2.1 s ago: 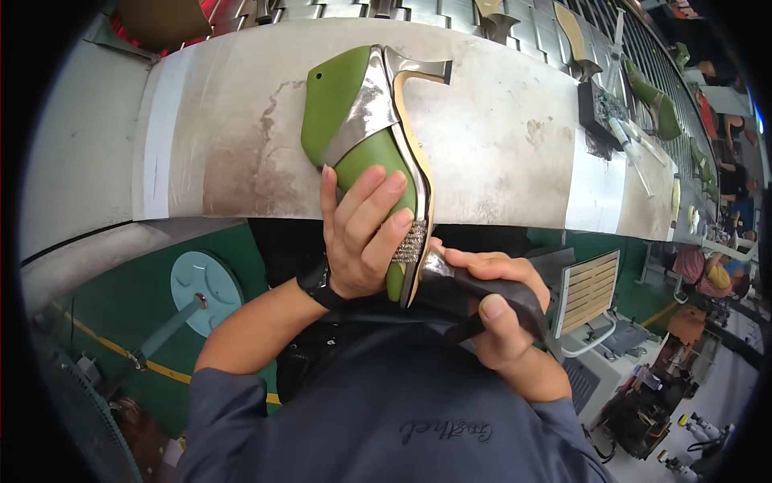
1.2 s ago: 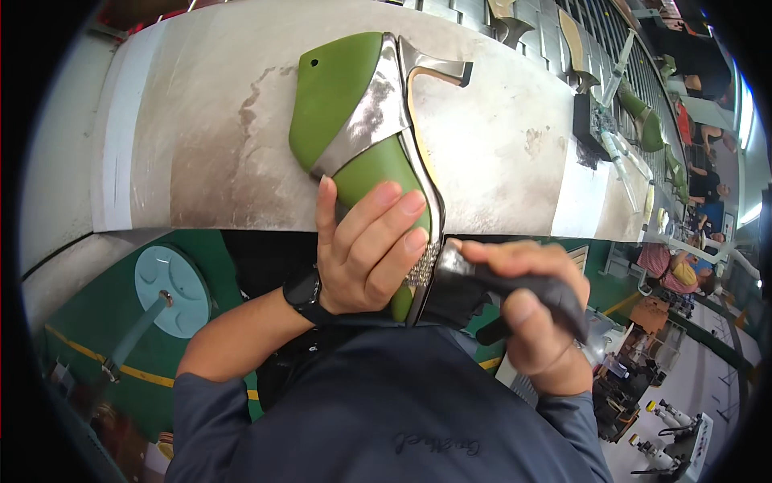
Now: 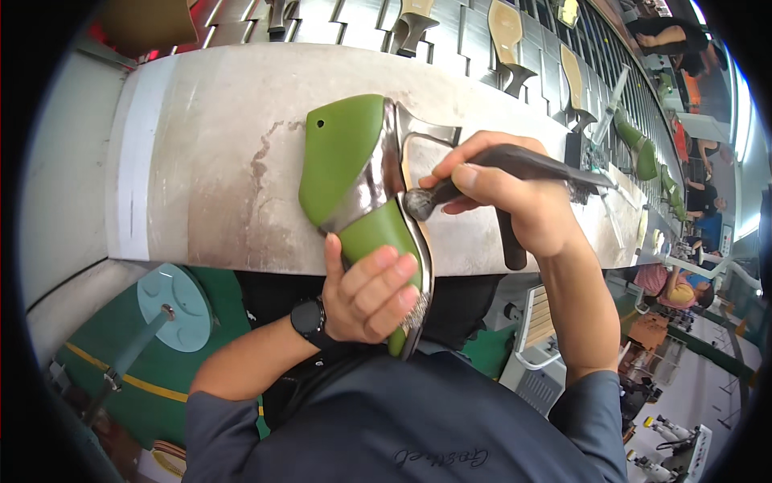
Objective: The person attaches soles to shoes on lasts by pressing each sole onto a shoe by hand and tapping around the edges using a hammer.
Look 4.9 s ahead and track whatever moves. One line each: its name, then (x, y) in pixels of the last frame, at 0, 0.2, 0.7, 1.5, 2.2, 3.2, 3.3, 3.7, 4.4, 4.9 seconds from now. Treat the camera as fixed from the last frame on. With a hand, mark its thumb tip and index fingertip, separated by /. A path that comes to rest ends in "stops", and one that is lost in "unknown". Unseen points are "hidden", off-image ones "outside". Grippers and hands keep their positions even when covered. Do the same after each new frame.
black cobbler's hammer: (504, 167) (507, 195) (538, 210) stops
silver sandal on green last: (368, 211) (354, 204) (381, 303) (627, 108) (639, 125) stops
silver sandal on green last: (567, 12) (567, 12) (567, 12) (567, 12) (567, 0) (296, 137) (272, 152) (333, 190) (337, 184) (409, 172)
tan sole with heel: (573, 85) (573, 85) (573, 85) (573, 85) (594, 83) (460, 58) (427, 98) (441, 116) (454, 152) (403, 254)
left hand: (406, 294)/(408, 290) (399, 288)/(357, 244) (187, 412)/(182, 325) (556, 5)/outside outside (237, 212)/(209, 178) (234, 246)/(214, 218) (330, 297)/(349, 302) (327, 293)/(352, 283) (311, 150)/(364, 18)
right hand: (456, 162)/(441, 166) (461, 191)/(460, 170) (541, 300)/(479, 283) (639, 112)/(633, 116) (604, 110)/(602, 106) (485, 143)/(506, 143) (426, 179)/(449, 171) (451, 141)/(437, 188) (466, 237)/(469, 235) (402, 293)/(386, 285)

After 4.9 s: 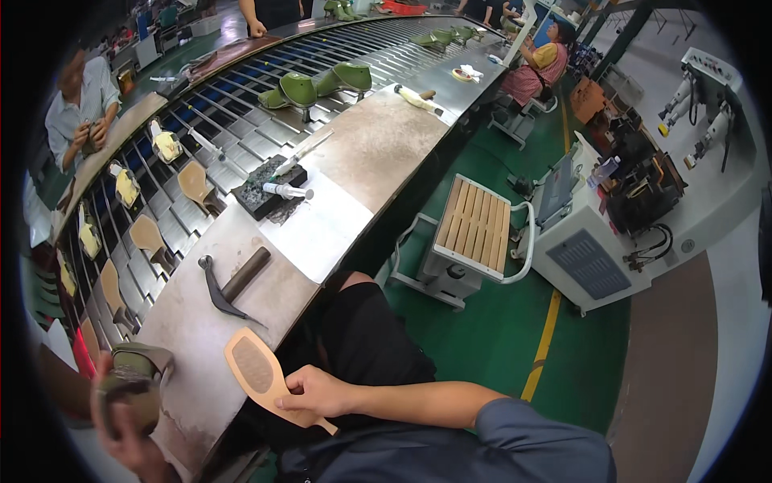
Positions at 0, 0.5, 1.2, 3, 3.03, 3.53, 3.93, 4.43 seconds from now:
silver sandal on green last: (130, 384) (123, 407) (92, 414) (102, 379) (85, 377) (111, 422) (118, 447) (135, 419)
tan sole with heel: (268, 377) (306, 297) (171, 387) (165, 349) (159, 354) (184, 431) (180, 455) (172, 447)
left hand: (118, 401)/(99, 362) (92, 390)/(75, 339) (74, 403)/(93, 335) (109, 364)/(98, 288) (111, 376)/(97, 295) (130, 445)/(116, 382) (126, 453)/(123, 425) (131, 443)/(126, 431)
right hand: (276, 399)/(277, 402) (298, 324)/(294, 329) (162, 413)/(170, 419) (147, 357)/(162, 371) (147, 362)/(163, 376) (190, 428)/(211, 430) (186, 453)/(207, 448) (182, 434)/(187, 422)

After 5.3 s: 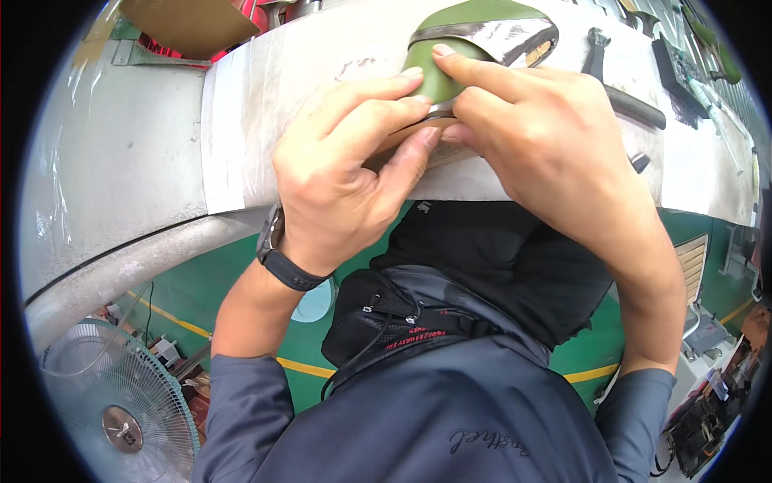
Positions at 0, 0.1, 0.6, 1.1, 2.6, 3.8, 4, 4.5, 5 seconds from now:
silver sandal on green last: (458, 60) (464, 55) (443, 89) (385, 96) (454, 129) (470, 121) (380, 76) (406, 100) (415, 108)
tan sole with heel: (416, 133) (420, 130) (486, 149) (422, 152) (508, 131) (514, 147) (379, 51) (419, 140) (421, 160)
left hand: (417, 127)/(425, 96) (428, 112)/(431, 82) (504, 14)/outside outside/(460, 34) outside outside (331, 53)/(315, 20) (434, 177)/(407, 91) (440, 188)/(414, 115)
right hand: (467, 134)/(490, 117) (485, 126)/(505, 109) (589, 102)/(628, 4) (458, 115)/(434, 56) (475, 23)/(530, 31) (459, 63)/(487, 56) (413, 75)/(457, 51) (447, 142)/(436, 67) (447, 152)/(439, 82)

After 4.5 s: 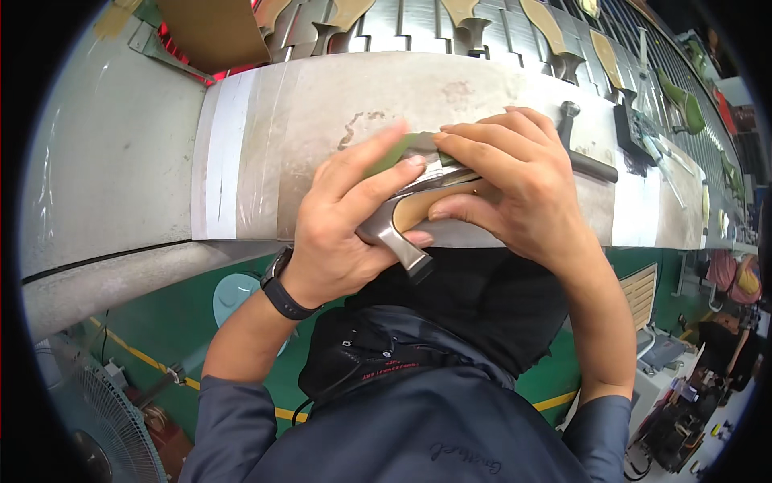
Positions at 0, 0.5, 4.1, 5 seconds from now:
black cobbler's hammer: (572, 157) (572, 157) (562, 247) (553, 243)
silver sandal on green last: (416, 167) (425, 176) (482, 150) (475, 153)
tan sole with heel: (425, 205) (427, 225) (484, 186) (483, 182)
left hand: (432, 238)/(420, 159) (438, 249)/(425, 182) (480, 147)/(483, 109) (469, 138)/(470, 101)
right hand: (448, 208)/(450, 141) (450, 218)/(453, 156) (516, 227)/(541, 184) (515, 232)/(524, 182)

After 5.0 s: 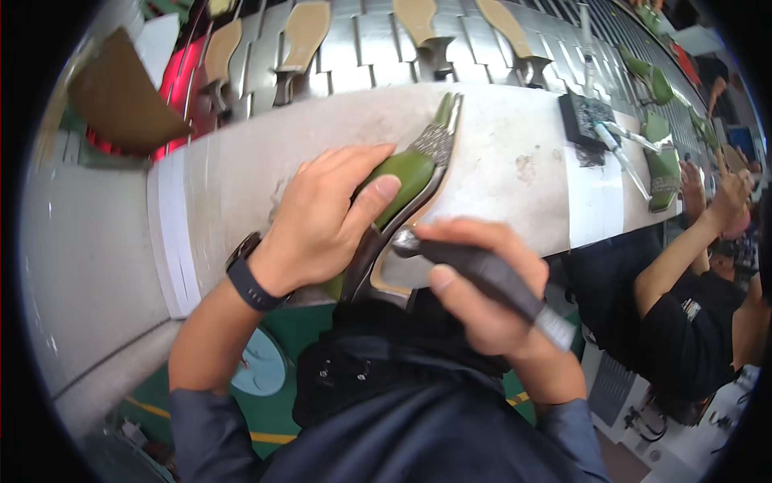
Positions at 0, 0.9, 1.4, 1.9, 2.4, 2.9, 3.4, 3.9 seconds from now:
black cobbler's hammer: (482, 272) (536, 175) (675, 356) (503, 322) (489, 334) (483, 403) (485, 368) (501, 309)
silver sandal on green last: (398, 193) (362, 120) (431, 191) (358, 239) (354, 244) (374, 232) (349, 225) (368, 242)
tan sole with heel: (410, 220) (451, 139) (512, 224) (410, 268) (402, 256) (417, 251) (393, 258) (407, 235)
left hand: (388, 182)/(388, 139) (492, 176)/outside (497, 236)/(563, 129) (435, 329)/(375, 308) (419, 322)/(386, 308) (407, 303)/(402, 294) (410, 296)/(369, 283) (410, 302)/(395, 300)
right hand: (441, 269)/(442, 222) (508, 156)/(501, 143) (634, 406)/(651, 296) (473, 320)/(465, 294) (467, 341)/(461, 311) (442, 390)/(436, 371) (455, 366)/(455, 332) (473, 313)/(465, 285)

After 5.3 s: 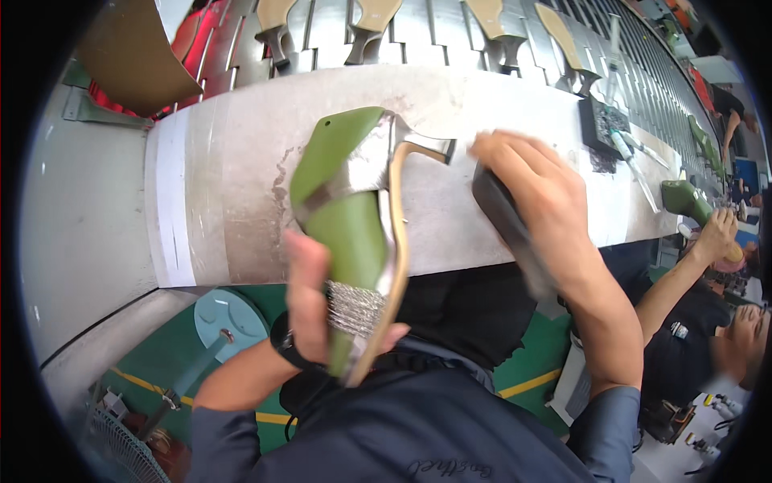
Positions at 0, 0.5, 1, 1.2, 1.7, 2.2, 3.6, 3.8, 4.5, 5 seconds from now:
black cobbler's hammer: (501, 211) (528, 182) stops
silver sandal on green last: (356, 223) (435, 258) (658, 76) (635, 81) stops
tan sole with heel: (399, 229) (489, 352) (655, 100) (625, 97) hidden hidden hidden hidden hidden hidden
silver sandal on green last: outside outside outside outside outside (362, 16) (379, 225) (393, 269) hidden hidden
tan sole with heel: (562, 42) (562, 42) (562, 42) (562, 42) (598, 25) (706, 78) (486, 174) (490, 282) (431, 451) outside
left hand: (386, 334)/(313, 270) (256, 259)/(311, 165) (606, 63)/(607, 43) outside outside (307, 127)/(267, 30) (387, 286)/(423, 278) (394, 314)/(436, 291) (310, 260)/(511, 80) outside/(500, 158)
right hand: (478, 198)/(472, 167) (595, 310)/(504, 265) (669, 77)/(663, 85) (658, 77)/(665, 77) (574, 72)/(571, 68) (651, 63)/(635, 25) (476, 217)/(487, 210) (506, 340)/(508, 307) (427, 349)/(393, 325) (411, 376)/(372, 344)

